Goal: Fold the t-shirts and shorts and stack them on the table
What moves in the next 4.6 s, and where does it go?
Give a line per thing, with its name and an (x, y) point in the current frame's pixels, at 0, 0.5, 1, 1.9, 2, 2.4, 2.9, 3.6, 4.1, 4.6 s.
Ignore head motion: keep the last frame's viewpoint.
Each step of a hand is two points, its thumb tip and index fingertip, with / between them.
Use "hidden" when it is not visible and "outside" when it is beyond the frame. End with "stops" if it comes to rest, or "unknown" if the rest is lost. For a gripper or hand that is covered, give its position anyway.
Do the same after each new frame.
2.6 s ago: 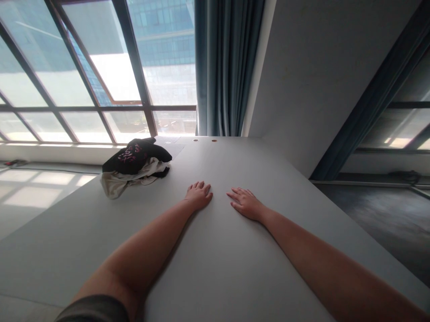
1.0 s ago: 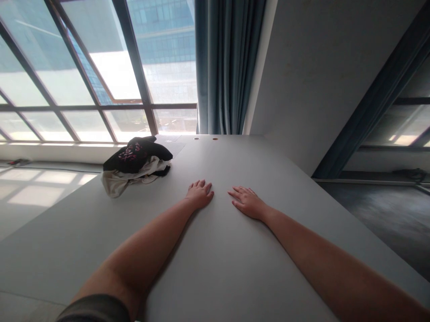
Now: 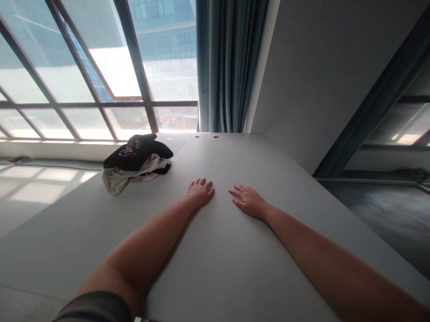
left hand: (214, 190)/(212, 183) (213, 190)/(212, 183) (212, 191)/(211, 183) (152, 169)/(150, 163) (149, 169)/(144, 163) (152, 169)/(149, 161) (152, 169)/(146, 158) (165, 168)/(169, 165) (168, 171)/(169, 173) (161, 167)/(157, 156)

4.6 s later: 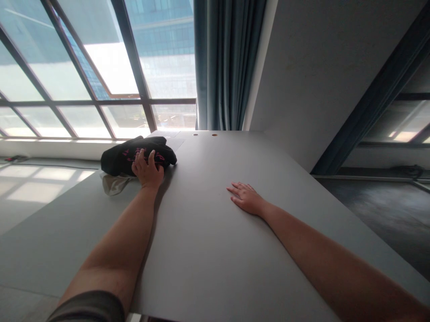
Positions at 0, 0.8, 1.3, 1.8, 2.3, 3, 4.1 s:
black t-shirt with pink lettering: (138, 155) (140, 159) (142, 160) (142, 161) (161, 169) (163, 172) (189, 182)
left hand: (159, 166)/(155, 154) (159, 164)/(160, 164) (165, 167)/(165, 157) (162, 165)/(164, 163) (200, 182)/(206, 183) (178, 171)/(170, 162) (198, 179)/(195, 171)

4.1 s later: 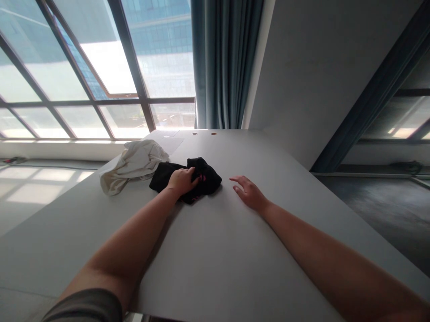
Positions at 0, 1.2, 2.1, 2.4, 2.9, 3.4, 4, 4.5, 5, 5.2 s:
black t-shirt with pink lettering: (189, 181) (221, 196) (222, 196) (221, 197) (220, 197) (221, 197) (220, 197) (220, 195) stops
left hand: (198, 178)/(194, 170) (195, 184)/(200, 175) (195, 185)/(201, 175) (192, 181)/(195, 179) (195, 177)/(196, 178) (195, 177)/(197, 178) (194, 175)/(196, 175) (182, 170)/(182, 170) (180, 171)/(180, 171) (182, 168)/(184, 167)
right hand: (234, 187)/(227, 180) (232, 189)/(227, 178) (232, 189)/(227, 179) (232, 189)/(227, 179) (232, 189)/(226, 177) (232, 189)/(231, 182) (233, 188)/(235, 188) (245, 178)/(245, 179) (262, 175)/(263, 178) (256, 176)/(256, 177)

